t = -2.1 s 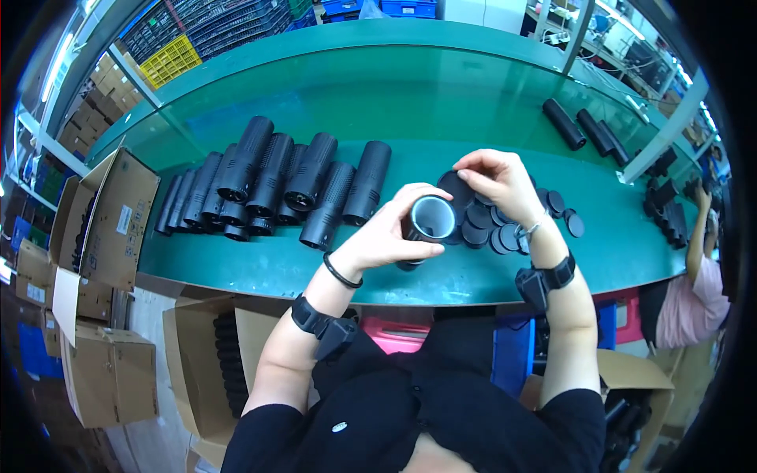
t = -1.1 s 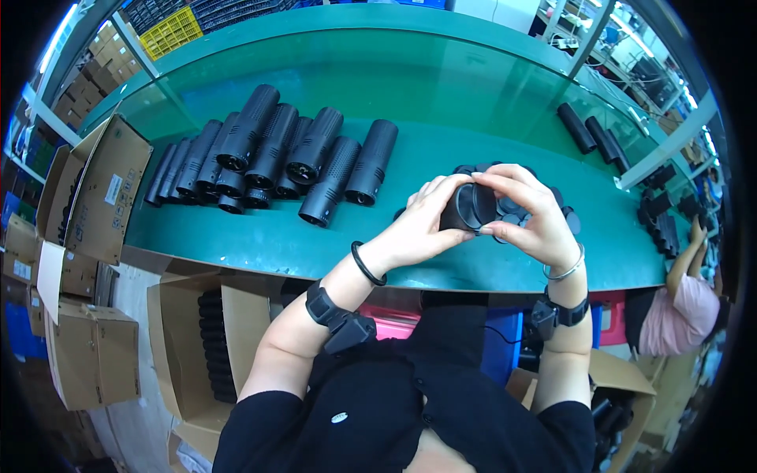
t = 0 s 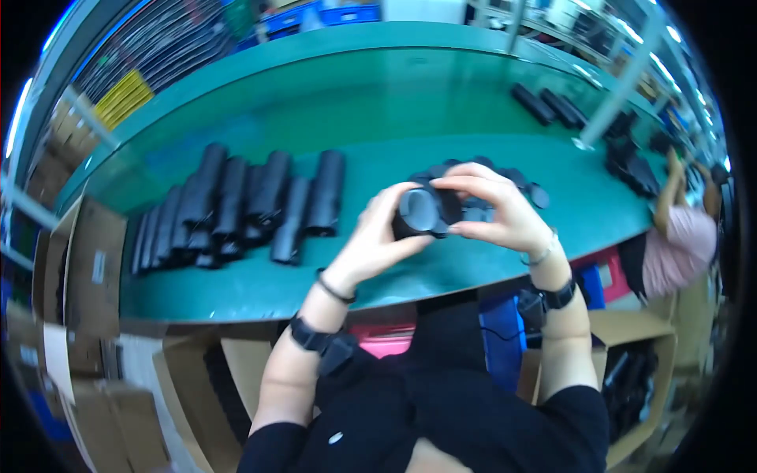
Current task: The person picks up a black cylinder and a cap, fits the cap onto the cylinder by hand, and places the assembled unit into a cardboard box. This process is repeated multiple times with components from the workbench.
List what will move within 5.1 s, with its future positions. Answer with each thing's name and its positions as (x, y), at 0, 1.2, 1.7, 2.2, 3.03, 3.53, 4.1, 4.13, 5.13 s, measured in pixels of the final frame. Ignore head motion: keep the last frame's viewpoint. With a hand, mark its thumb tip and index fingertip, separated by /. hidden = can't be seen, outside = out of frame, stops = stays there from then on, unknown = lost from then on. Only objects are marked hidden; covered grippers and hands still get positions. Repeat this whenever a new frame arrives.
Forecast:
black cylinder: (414, 218) (340, 240) (312, 236) (238, 283) (488, 99) (485, 119) stops
black cylinder: (205, 184) (205, 184) (205, 184) (205, 184) (207, 179) (325, 218) (366, 237) (364, 237) (359, 254)
round black cap: (447, 205) (370, 230) (327, 232) (237, 275) (480, 85) (472, 99) stops
round black cap: hidden hidden hidden hidden hidden (419, 184) (439, 262) (436, 265) (423, 260)
left hand: (426, 241)/(415, 186) (438, 240)/(419, 195) (425, 240)/(393, 174) (406, 223)/(377, 164) (220, 178)/(188, 139) (342, 217)/(317, 172) (392, 249)/(374, 200) (393, 251)/(373, 199) (384, 266)/(366, 223)
right hand: (454, 236)/(439, 186) (439, 229)/(412, 202) (408, 220)/(388, 203) (409, 227)/(391, 187) (480, 117)/(495, 100) (414, 181)/(416, 175) (443, 235)/(397, 205) (441, 242)/(396, 220) (425, 238)/(390, 217)

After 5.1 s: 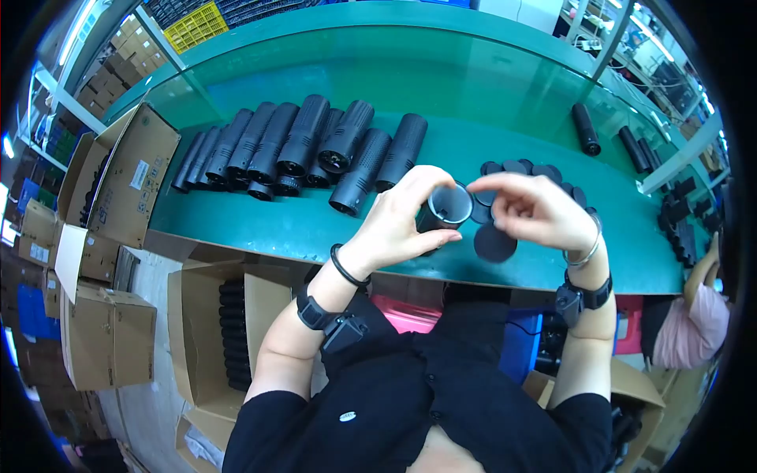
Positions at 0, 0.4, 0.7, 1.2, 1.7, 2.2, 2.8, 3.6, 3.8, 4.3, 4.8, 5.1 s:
black cylinder: (438, 216) (452, 215) (458, 211) (455, 217) (464, 212) (467, 188) (463, 189) (454, 198) (454, 197) (449, 197) (441, 195) (461, 182)
round black cap: (494, 241) (514, 168) (515, 172) (572, 219) (559, 226) (553, 173) (543, 174) (482, 182) (478, 180) (470, 178) (455, 176) (479, 157)
left hand: (454, 237)/(449, 189) (465, 238)/(465, 185) (469, 241)/(477, 190) (459, 249)/(479, 201) (464, 236)/(476, 183) (477, 219)/(468, 163) (482, 219)/(476, 168) (504, 221)/(490, 178) (502, 219)/(490, 179) (499, 215)/(487, 180) (497, 218)/(484, 182) (490, 215)/(481, 174)
right hand: (502, 221)/(476, 190) (500, 176)/(501, 163) (497, 179)/(486, 169) (517, 271)/(490, 197) (506, 265)/(475, 226) (559, 167)/(518, 147) (549, 194)/(522, 153) (505, 225)/(499, 179) (500, 227)/(496, 180) (497, 228)/(492, 181) (492, 230)/(488, 182) (489, 208)/(484, 172)

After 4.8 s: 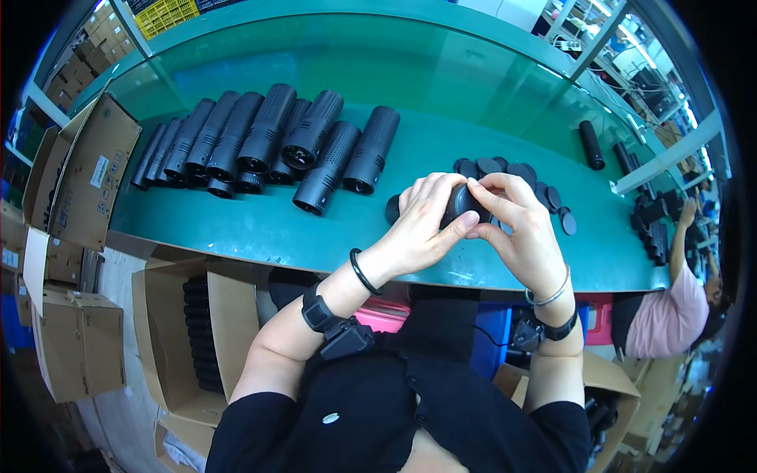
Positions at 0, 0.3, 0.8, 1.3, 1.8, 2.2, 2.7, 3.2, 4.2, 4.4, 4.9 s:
black cylinder: (434, 207) (533, 180) hidden hidden (560, 188) (545, 200) (564, 163) (564, 116) (586, 129) stops
black cylinder: (371, 149) (371, 149) (371, 149) (371, 149) (371, 149) (371, 149) (371, 149) (371, 149) (403, 162) (381, 166) (374, 181)
round black cap: (473, 203) (559, 183) hidden hidden (579, 136) (564, 149) (562, 111) (554, 90) (580, 105) stops
round black cap: hidden hidden hidden hidden hidden hidden hidden hidden (474, 172) (473, 164) (436, 203)
left hand: (481, 223)/(468, 183) (474, 219)/(465, 175) (464, 224)/(449, 152) (434, 189)/(423, 134) (610, 448)/(602, 393) outside outside/(524, 464) (472, 116)/(458, 131) (415, 187)/(421, 122) (399, 187)/(388, 150) (386, 197)/(371, 166)
right hand: (474, 234)/(473, 184) (473, 212)/(469, 174) (460, 200)/(438, 178) (436, 243)/(441, 174) (509, 221)/(510, 184) (517, 229)/(508, 203) (571, 186)/(538, 174) (556, 131)/(571, 123) (473, 186)/(466, 161) (470, 177)/(466, 153) (447, 215)/(414, 153)

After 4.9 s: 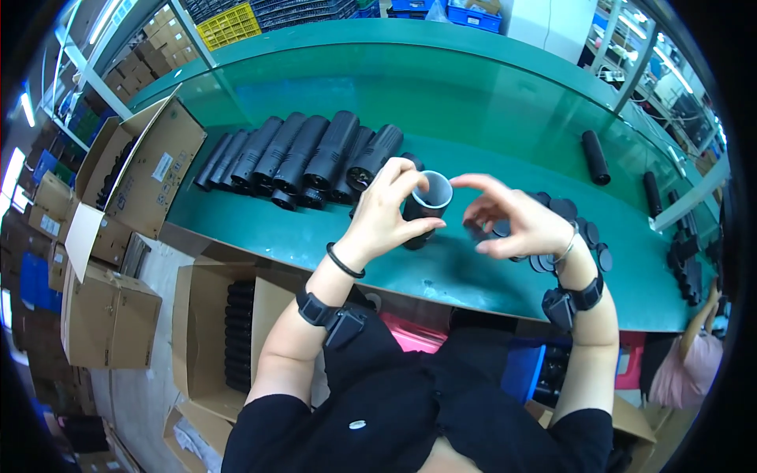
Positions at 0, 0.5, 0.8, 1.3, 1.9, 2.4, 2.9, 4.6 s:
black cylinder: (423, 208) (417, 215) (418, 214) (427, 201) (457, 213) (465, 224) (467, 221) (549, 137)
round black cap: (477, 231) (463, 233) (467, 226) (511, 200) (514, 210) (502, 220) (497, 220) (530, 113)
left hand: (433, 223)/(422, 194) (432, 238)/(415, 216) (433, 230)/(430, 197) (444, 208)/(420, 160) (476, 241)/(473, 186) (510, 256)/(496, 198) (505, 244)/(495, 203) (385, 163)/(384, 149)
right hand: (486, 242)/(460, 184) (467, 249)/(444, 213) (475, 238)/(448, 201) (535, 189)/(503, 168) (512, 236)/(508, 183) (506, 246)/(502, 200) (504, 244)/(493, 203) (554, 171)/(565, 151)

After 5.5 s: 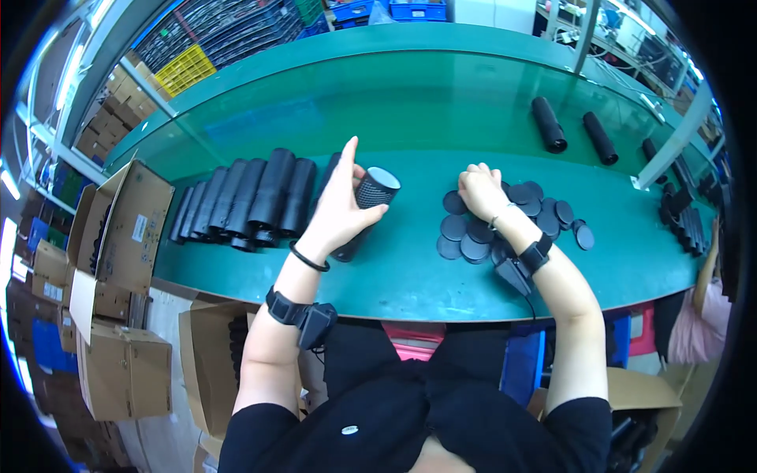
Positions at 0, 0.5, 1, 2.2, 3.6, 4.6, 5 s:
black cylinder: (364, 210) (361, 242) (371, 251) (356, 246) (331, 245) (391, 182) (557, 129)
black cylinder: (328, 183) (328, 183) (328, 183) (328, 183) (328, 183) (328, 183) (359, 189)
round black cap: (471, 193) (389, 190) (377, 223) (375, 241) (350, 244) (354, 151) (553, 109)
left hand: (381, 209)/(356, 142) (389, 250)/(389, 192) (410, 262)/(418, 205) (445, 251)/(428, 205) (426, 247)/(410, 192) (373, 159)/(378, 139) (361, 194)/(343, 139)
right hand: (463, 190)/(465, 189) (432, 175)/(427, 160) (436, 211)/(414, 178) (444, 253)/(422, 211) (416, 230)/(402, 211) (442, 223)/(441, 166) (540, 139)/(559, 125)

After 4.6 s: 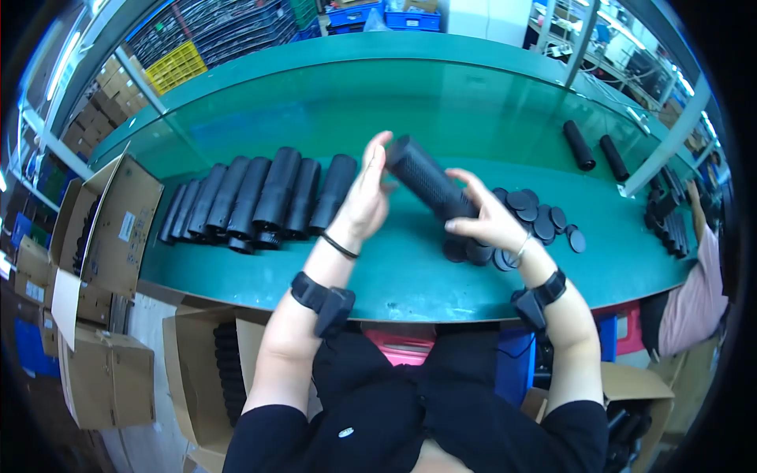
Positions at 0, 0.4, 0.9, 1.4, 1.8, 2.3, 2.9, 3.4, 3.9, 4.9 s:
black cylinder: (432, 183) (555, 144) stops
black cylinder: (332, 193) (371, 192) (392, 204) (390, 211) (388, 215) (400, 223) (405, 219) (418, 225) (411, 233) (432, 235)
round black cap: (399, 150) (552, 125) stops
round black cap: hidden hidden (461, 231) (466, 193) (475, 199) (469, 202) (483, 209) (466, 211) (454, 221) (421, 232)
left hand: (393, 162)/(397, 143) (372, 197)/(356, 141) (407, 217)/(388, 170) (408, 227)/(384, 216) (409, 227)/(387, 190) (425, 246)/(410, 194) (430, 238)/(415, 191) (442, 243)/(432, 193) (468, 249)/(448, 198) (440, 243)/(427, 190)
right hand: (455, 228)/(454, 173) (538, 152)/(555, 140) (466, 246)/(455, 220) (470, 197)/(458, 182) (497, 183)/(463, 168) (491, 202)/(458, 175) (512, 203)/(469, 179) (469, 238)/(456, 181) (462, 244)/(447, 204) (430, 227)/(416, 214)

